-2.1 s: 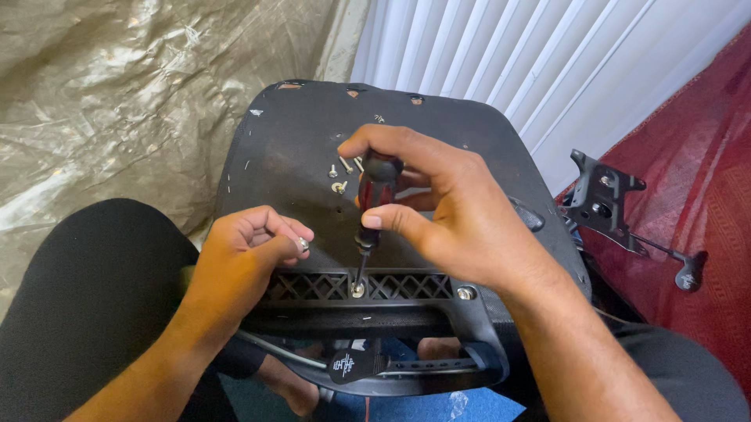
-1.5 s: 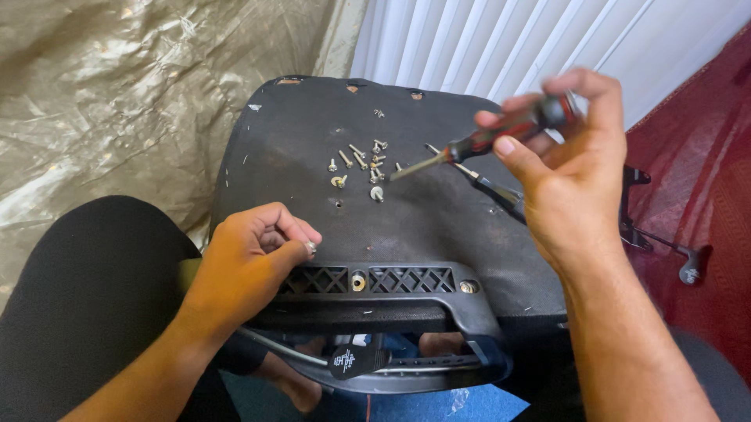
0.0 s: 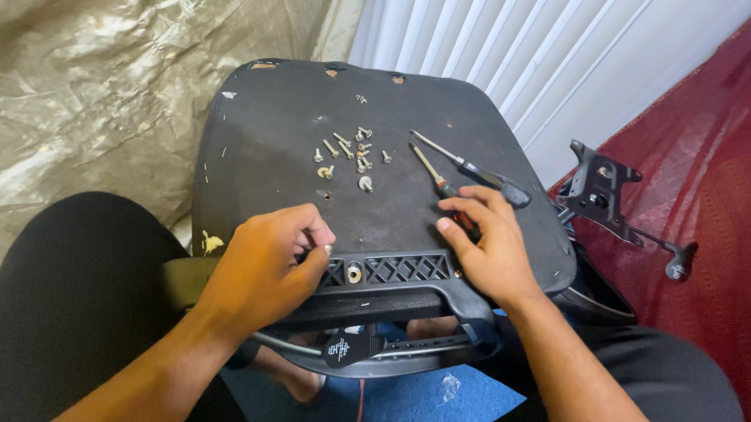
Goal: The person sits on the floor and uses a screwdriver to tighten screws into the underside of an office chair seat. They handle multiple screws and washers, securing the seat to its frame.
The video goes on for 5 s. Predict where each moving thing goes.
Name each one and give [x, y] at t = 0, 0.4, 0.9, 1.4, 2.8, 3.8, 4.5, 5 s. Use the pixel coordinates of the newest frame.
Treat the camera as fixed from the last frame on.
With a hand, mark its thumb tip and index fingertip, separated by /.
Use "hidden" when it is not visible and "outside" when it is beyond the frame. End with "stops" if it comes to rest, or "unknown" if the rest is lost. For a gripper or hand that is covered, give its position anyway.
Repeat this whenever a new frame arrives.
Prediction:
red and black screwdriver: [446, 191] [442, 194] [446, 192] [469, 195] stops
large black-handled screwdriver: [473, 171] [473, 171] [473, 171] [473, 171] [530, 132] [484, 158] [443, 180] [447, 179]
silver screw with washer: [327, 250] [324, 236] [315, 236] [322, 249] [360, 283] hidden [351, 286] [354, 286]
left hand: [325, 247]/[323, 238] [319, 236]/[316, 227] [306, 235]/[303, 233] [318, 247]/[310, 249] [355, 282]/[364, 272] [347, 292]/[366, 274] [347, 290]/[357, 274] [349, 286]/[357, 278]
right hand: [444, 227]/[444, 208] [432, 230]/[436, 210] [438, 225]/[441, 202] [430, 226]/[431, 215] [557, 146]/[584, 130] [512, 150]/[571, 61] [448, 177]/[488, 57] [461, 172]/[503, 61]

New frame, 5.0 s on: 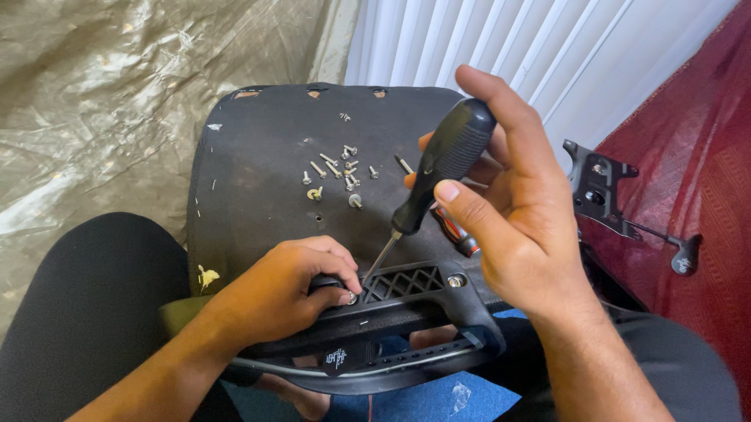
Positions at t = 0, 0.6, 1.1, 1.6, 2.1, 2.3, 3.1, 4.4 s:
large black-handled screwdriver: [419, 199] [436, 196] [418, 202] [425, 197] [427, 189] [423, 191] [420, 194] [397, 205]
left hand: [347, 300]/[354, 291] [353, 295]/[356, 280] [356, 302]/[361, 286] [352, 333]/[348, 276] [351, 319]/[343, 269] [354, 319]/[347, 274] [359, 297]/[348, 281] [349, 298]/[357, 277]
right hand: [440, 187]/[471, 79] [459, 182]/[494, 78] [435, 185]/[468, 79] [450, 190]/[478, 82] [444, 176]/[476, 69] [449, 184]/[480, 73] [439, 183]/[473, 79] [405, 206]/[430, 95]

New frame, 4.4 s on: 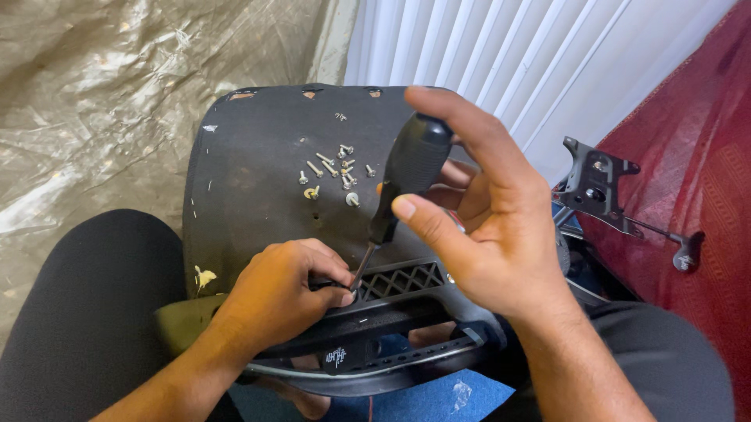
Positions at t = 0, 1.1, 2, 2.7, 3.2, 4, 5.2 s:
large black-handled screwdriver: [391, 206] [385, 213] [386, 208] [388, 212] [375, 215] [385, 213] [397, 210]
right hand: [399, 207]/[423, 97] [366, 215]/[388, 121] [398, 201]/[404, 99] [367, 195]/[381, 97] [367, 203]/[371, 98] [364, 191]/[378, 112] [383, 202]/[403, 109]

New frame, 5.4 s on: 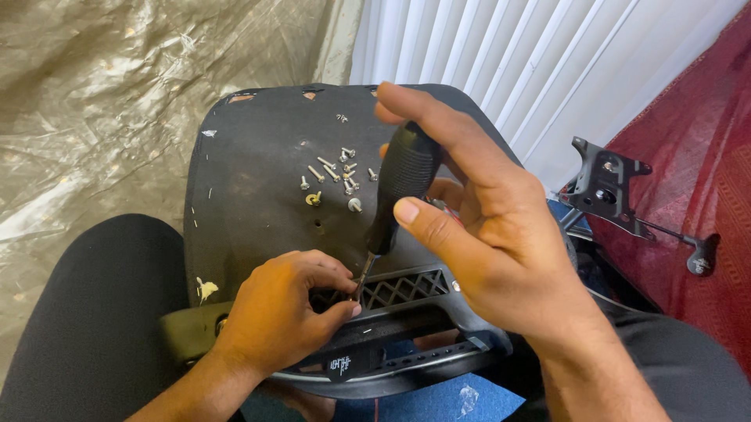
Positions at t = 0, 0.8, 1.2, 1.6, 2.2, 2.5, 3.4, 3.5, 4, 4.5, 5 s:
large black-handled screwdriver: [387, 216] [385, 225] [381, 221] [388, 218] [391, 217] [390, 227] [394, 228] [395, 233] [394, 229] stops
silver screw with washer: [354, 302] [354, 305] [354, 304] [354, 303] [354, 304] [354, 304] [350, 311] stops
left hand: [356, 307]/[349, 289] [352, 304]/[353, 290] [349, 301]/[354, 287] [349, 301]/[351, 287] [355, 310]/[352, 285] [356, 311]/[355, 287] [348, 314]/[349, 300] [341, 315]/[348, 302] stops
right hand: [400, 211]/[395, 107] [375, 213]/[389, 118] [383, 211]/[390, 114] [412, 192]/[406, 101] [402, 205]/[408, 92] [362, 212]/[388, 124] [399, 213]/[399, 116] [385, 216]/[403, 124] [398, 211]/[410, 116] [372, 207]/[379, 107] [367, 205]/[381, 107]

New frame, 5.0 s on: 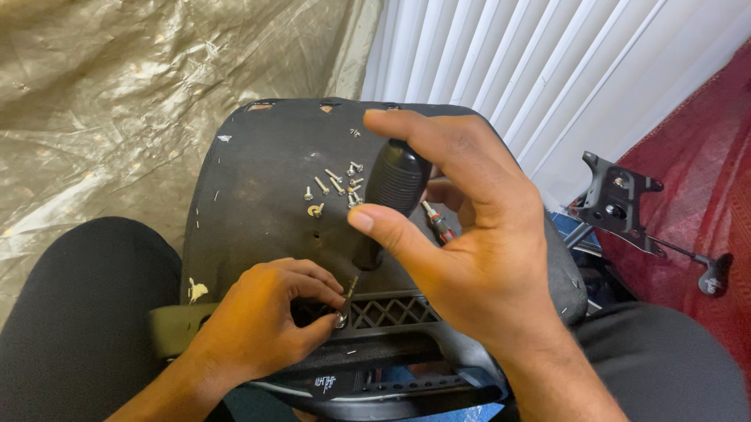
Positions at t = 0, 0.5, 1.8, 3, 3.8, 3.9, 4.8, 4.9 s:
large black-handled screwdriver: [375, 233] [375, 232] [364, 225] [369, 233] [359, 234] stops
right hand: [355, 209]/[371, 114] [357, 217]/[379, 114] [365, 218]/[379, 109] [346, 223]/[366, 125] [357, 220]/[346, 118] [350, 222]/[350, 116] [341, 224]/[334, 129] [348, 234]/[337, 122]

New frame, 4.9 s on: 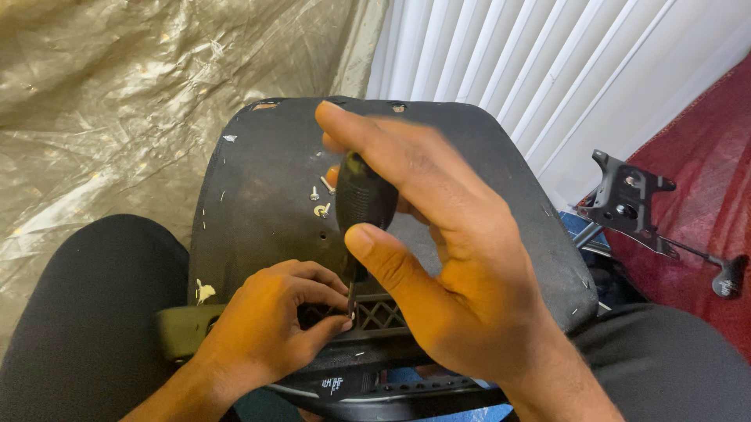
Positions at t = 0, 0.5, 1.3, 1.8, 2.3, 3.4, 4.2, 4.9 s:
large black-handled screwdriver: [359, 239] [371, 235] [363, 235] [371, 233] [384, 234] [378, 240] [367, 235] [375, 234]
right hand: [353, 237]/[342, 123] [330, 241]/[359, 145] [365, 219]/[356, 114] [367, 202]/[367, 116] [371, 196]/[378, 117] [358, 213]/[382, 124] [374, 211]/[374, 110] [364, 213]/[382, 118]

